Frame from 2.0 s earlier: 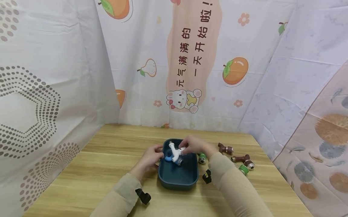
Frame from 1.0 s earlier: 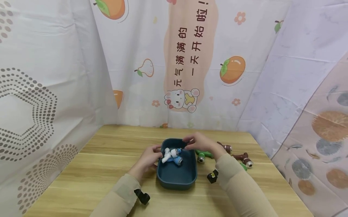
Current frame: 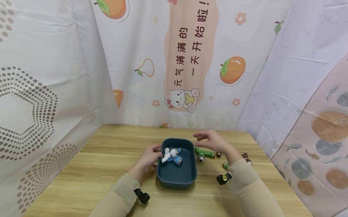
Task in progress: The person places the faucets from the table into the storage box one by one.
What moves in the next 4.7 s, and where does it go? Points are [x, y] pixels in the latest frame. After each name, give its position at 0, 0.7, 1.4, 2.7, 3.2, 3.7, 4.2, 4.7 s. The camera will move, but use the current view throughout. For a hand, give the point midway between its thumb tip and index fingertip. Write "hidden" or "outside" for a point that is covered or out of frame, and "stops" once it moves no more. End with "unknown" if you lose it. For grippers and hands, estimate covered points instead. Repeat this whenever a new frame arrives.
right hand: [193, 141] [204, 141] [216, 142] [233, 148] [238, 154] [240, 159] [239, 163] [239, 168]

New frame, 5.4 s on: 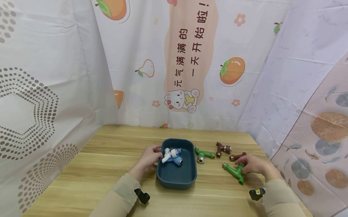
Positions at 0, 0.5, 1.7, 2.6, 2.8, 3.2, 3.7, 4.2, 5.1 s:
green faucet: [237, 173] [237, 173] [236, 172] [236, 173] [236, 172] [236, 171] [235, 168] [234, 165] [230, 160]
right hand: [240, 171] [241, 171] [241, 172] [242, 172] [242, 172] [241, 171] [240, 168] [239, 165] [234, 161]

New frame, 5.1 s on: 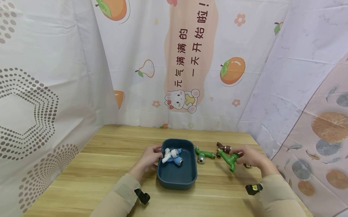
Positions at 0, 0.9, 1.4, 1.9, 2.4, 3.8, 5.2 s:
green faucet: [230, 160] [220, 152] [214, 150] [206, 146] [197, 143] [184, 140] [181, 151]
right hand: [234, 161] [225, 153] [218, 149] [209, 145] [201, 142] [187, 139] [185, 139]

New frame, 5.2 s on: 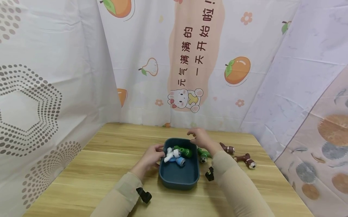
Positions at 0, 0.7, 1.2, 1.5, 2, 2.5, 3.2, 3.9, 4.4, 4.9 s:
right hand: [188, 139] [192, 136] [198, 134] [202, 133] [208, 132] [213, 133] [213, 135] [212, 142] [211, 146] [208, 151]

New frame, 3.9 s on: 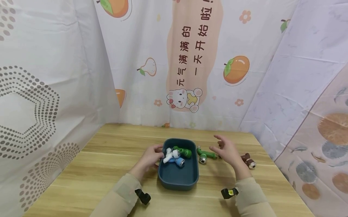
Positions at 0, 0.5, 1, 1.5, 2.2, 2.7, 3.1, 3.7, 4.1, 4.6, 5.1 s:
green faucet: [204, 154] [204, 154] [204, 154] [204, 154] [204, 154] [205, 155] [206, 156] [206, 156] [207, 155] [210, 151] [214, 147]
right hand: [211, 142] [210, 146] [208, 151] [205, 154] [203, 156] [204, 158] [204, 160] [204, 161] [206, 159] [209, 154] [211, 151]

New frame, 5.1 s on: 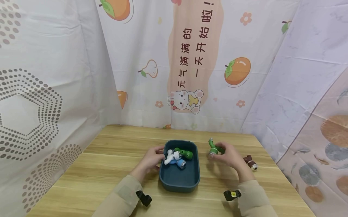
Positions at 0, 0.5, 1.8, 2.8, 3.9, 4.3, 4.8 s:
green faucet: [215, 149] [216, 147] [203, 150] [188, 156] [178, 168] [176, 171] [175, 174]
right hand: [212, 152] [214, 150] [200, 155] [186, 161] [175, 173] [174, 176] [172, 175]

